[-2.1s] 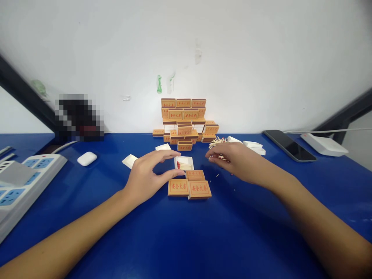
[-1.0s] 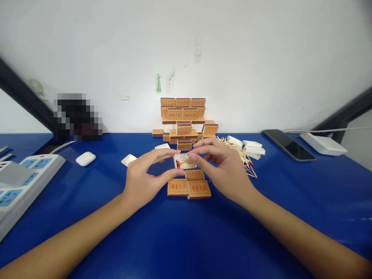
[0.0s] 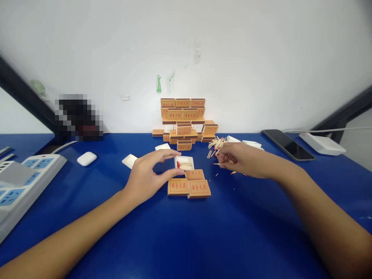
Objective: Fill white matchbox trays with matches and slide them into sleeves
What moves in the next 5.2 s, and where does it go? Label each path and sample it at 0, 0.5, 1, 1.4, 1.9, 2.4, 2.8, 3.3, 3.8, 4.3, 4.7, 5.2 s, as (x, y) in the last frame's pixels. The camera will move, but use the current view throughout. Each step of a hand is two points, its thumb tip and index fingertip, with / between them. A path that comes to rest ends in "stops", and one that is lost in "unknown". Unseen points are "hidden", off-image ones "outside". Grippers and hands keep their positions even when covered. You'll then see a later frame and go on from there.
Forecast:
red-tipped wooden match: (220, 164) (196, 162) (192, 165) (200, 159) (188, 159) (191, 160) (186, 160) hidden hidden hidden hidden hidden
right hand: (222, 165)/(224, 166) (204, 163)/(204, 165) (199, 164)/(188, 159) (204, 153)/(198, 156) (191, 157)/(191, 156) (200, 157)/(201, 162) (197, 155)/(195, 158) (218, 150)/(211, 151) (208, 157)/(208, 160) (208, 159)/(206, 160) (211, 157)/(211, 161) (212, 153)/(211, 157)

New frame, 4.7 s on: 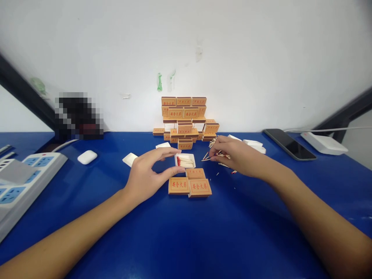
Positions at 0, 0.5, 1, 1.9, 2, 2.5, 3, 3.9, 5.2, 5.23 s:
red-tipped wooden match: (208, 160) (208, 160) (208, 160) (208, 160) (208, 160) (207, 162) (207, 164) (207, 163) (207, 151) (207, 151)
right hand: (212, 156)/(212, 160) (213, 152)/(212, 156) (218, 149)/(219, 154) (210, 158)/(203, 159) (210, 156)/(203, 155) (207, 161)/(209, 163) (210, 162)/(209, 164) (209, 161)/(210, 166) (207, 150)/(203, 151) (207, 150)/(203, 151)

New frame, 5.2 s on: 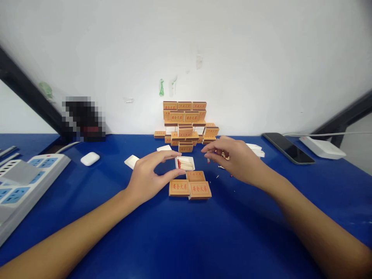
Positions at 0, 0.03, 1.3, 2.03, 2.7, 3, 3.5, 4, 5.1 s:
red-tipped wooden match: (208, 153) (207, 153) (185, 158) hidden hidden hidden hidden hidden hidden
small bunch of matches: hidden hidden hidden hidden (222, 166) (219, 165) (207, 154) (197, 154) (186, 157)
left hand: (184, 172)/(181, 155) (184, 172)/(181, 155) (184, 168)/(174, 150) (183, 165)/(177, 151) (184, 167)/(179, 154) (185, 167)/(179, 153) (183, 165)/(178, 154) (185, 168)/(181, 155) (184, 168)/(173, 151)
right hand: (208, 153)/(203, 154) (207, 153)/(204, 154) (188, 159)/(191, 159) (222, 157)/(224, 159) (225, 170)/(227, 171) (220, 167)/(223, 169) (204, 154)/(198, 143) (200, 148)/(201, 148) (189, 154)/(189, 156)

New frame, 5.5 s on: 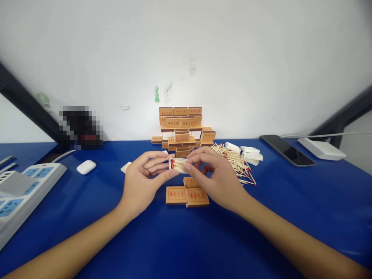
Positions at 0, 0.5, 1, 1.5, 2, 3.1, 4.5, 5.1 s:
white matchbox tray: (180, 165) (183, 168) (184, 171) (184, 171) (182, 169) stops
red-tipped wooden match: hidden hidden hidden hidden hidden (220, 176) (220, 176) (215, 169)
left hand: (178, 172)/(167, 157) (181, 174)/(173, 161) (184, 180)/(177, 164) (184, 176)/(177, 163) (182, 174)/(176, 162) stops
right hand: (186, 166)/(185, 169) (187, 166)/(188, 169) (188, 169)/(191, 173) (199, 162)/(195, 166) (217, 175)/(222, 177) (231, 168)/(228, 171) (219, 173)/(225, 176) (216, 171)/(224, 174)

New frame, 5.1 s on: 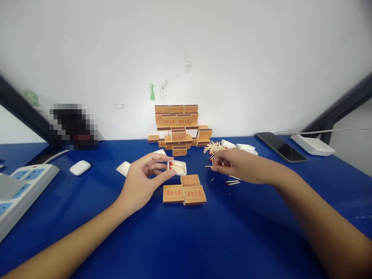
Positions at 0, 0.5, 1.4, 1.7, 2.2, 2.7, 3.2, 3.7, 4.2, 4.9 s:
red-tipped wooden match: (212, 167) (212, 188) stops
right hand: (213, 169)/(220, 171) (212, 168)/(208, 168) (176, 164)/(178, 166) (214, 173)/(218, 175) (230, 157)/(230, 159) unknown

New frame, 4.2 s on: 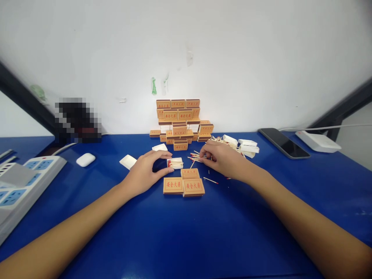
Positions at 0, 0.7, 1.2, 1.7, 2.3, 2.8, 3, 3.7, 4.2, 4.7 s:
right hand: (202, 157)/(204, 160) (201, 157)/(203, 160) (179, 159)/(179, 163) (184, 162)/(185, 165) (196, 159)/(200, 161) (200, 162)/(202, 163) (203, 157)/(205, 158) (211, 160)/(212, 162) (204, 162)/(207, 163) (206, 162)/(207, 162)

